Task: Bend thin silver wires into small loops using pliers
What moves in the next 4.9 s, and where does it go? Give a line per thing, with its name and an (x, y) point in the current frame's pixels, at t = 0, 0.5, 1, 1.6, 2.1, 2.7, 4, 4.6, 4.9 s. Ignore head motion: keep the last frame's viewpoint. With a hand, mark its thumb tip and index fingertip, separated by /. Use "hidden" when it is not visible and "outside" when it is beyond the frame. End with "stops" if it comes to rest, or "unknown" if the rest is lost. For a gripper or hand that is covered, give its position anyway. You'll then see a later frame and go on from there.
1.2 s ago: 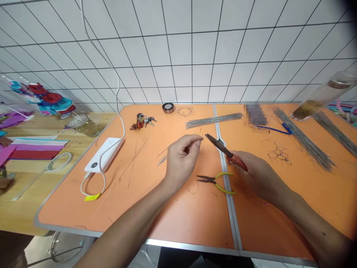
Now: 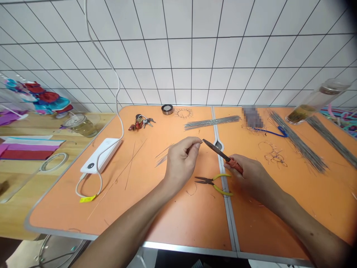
right hand: (227, 163)/(239, 172) (229, 160)/(228, 165) (227, 161)/(227, 166) (229, 160)/(231, 168) (231, 159)/(230, 164) (231, 159)/(227, 163) (230, 160)/(222, 158) stops

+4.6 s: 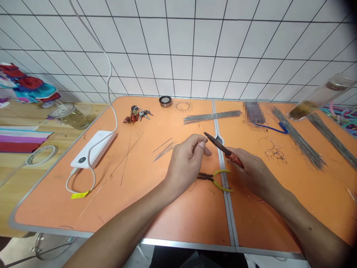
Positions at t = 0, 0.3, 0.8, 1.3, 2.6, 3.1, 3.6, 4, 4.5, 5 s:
right hand: (229, 158)/(223, 156) (229, 159)/(222, 155) (229, 158)/(221, 151) (229, 157)/(221, 153) (232, 158)/(222, 148) (231, 159)/(221, 148) (230, 159)/(221, 150) (232, 160)/(220, 151) (231, 160)/(220, 152) (235, 154)/(226, 143)

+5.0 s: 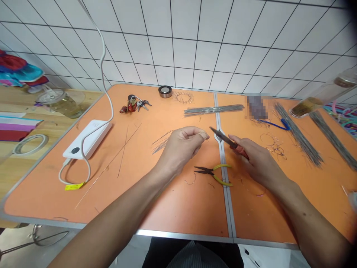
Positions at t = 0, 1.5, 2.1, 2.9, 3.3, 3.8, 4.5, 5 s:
red-handled long-nose pliers: (234, 146) (247, 145) stops
short thin silver wire: (206, 137) (223, 152) (225, 154) (223, 151) (223, 153) (218, 153) (202, 133) (204, 133)
left hand: (207, 135)/(207, 141) (213, 152)/(217, 159) (222, 155)/(227, 162) (218, 150)/(221, 156) (218, 156)/(222, 160) (218, 153)/(218, 156) (204, 130)/(205, 130) (206, 130)/(206, 131)
right hand: (237, 149)/(228, 138) (229, 147)/(230, 157) (227, 150)/(230, 157) (228, 148)/(226, 151) (226, 151)/(226, 155) (229, 150)/(228, 152) (219, 174)/(220, 176) (220, 174)/(216, 175)

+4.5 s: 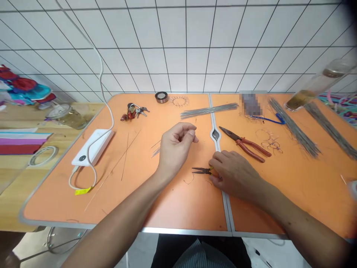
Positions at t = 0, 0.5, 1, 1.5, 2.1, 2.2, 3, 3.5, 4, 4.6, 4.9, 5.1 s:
yellow-handled small pliers: (211, 172) (210, 167) (212, 157) (213, 156) (224, 151) stops
short thin silver wire: (195, 133) (196, 133) (201, 145) (198, 152) (208, 138) (208, 137) (207, 140) stops
left hand: (196, 130)/(197, 131) (197, 130)/(198, 131) (207, 139)/(205, 141) (202, 138)/(203, 139) (208, 138)/(207, 137) (209, 139)/(208, 138) (204, 142)/(211, 139) (200, 144)/(210, 140) stops
right hand: (217, 171)/(217, 173) (217, 171)/(213, 172) (218, 153)/(216, 162) (208, 158)/(206, 160) (216, 151)/(225, 163) (217, 150)/(228, 163) (217, 150)/(224, 161) stops

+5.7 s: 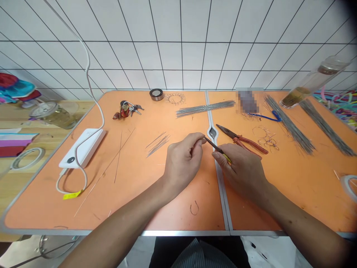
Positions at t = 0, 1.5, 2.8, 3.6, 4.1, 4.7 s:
right hand: (214, 151)/(224, 163) (214, 151)/(220, 160) (213, 152)/(226, 166) (214, 154)/(231, 169) (214, 152)/(227, 167) (215, 154)/(231, 170)

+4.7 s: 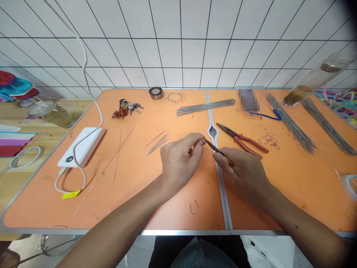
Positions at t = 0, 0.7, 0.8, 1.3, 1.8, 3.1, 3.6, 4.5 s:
yellow-handled small pliers: (220, 152) (219, 152) (219, 152) (219, 155) (219, 152) (221, 155) (216, 161) (233, 146)
short thin silver wire: (203, 138) (202, 138) (203, 138) (202, 140) (203, 139) (204, 141) (198, 145) (216, 160)
left hand: (194, 143)/(204, 144) (192, 143)/(202, 144) (192, 143)/(202, 144) (193, 142)/(201, 144) (192, 144)/(203, 144) (193, 145)/(203, 147) (192, 142)/(200, 143) (216, 160)/(211, 161)
right hand: (215, 153)/(232, 169) (214, 152)/(228, 167) (214, 152)/(228, 167) (214, 155)/(230, 171) (215, 152)/(229, 168) (216, 155)/(233, 170) (215, 160)/(228, 174) (217, 150)/(220, 153)

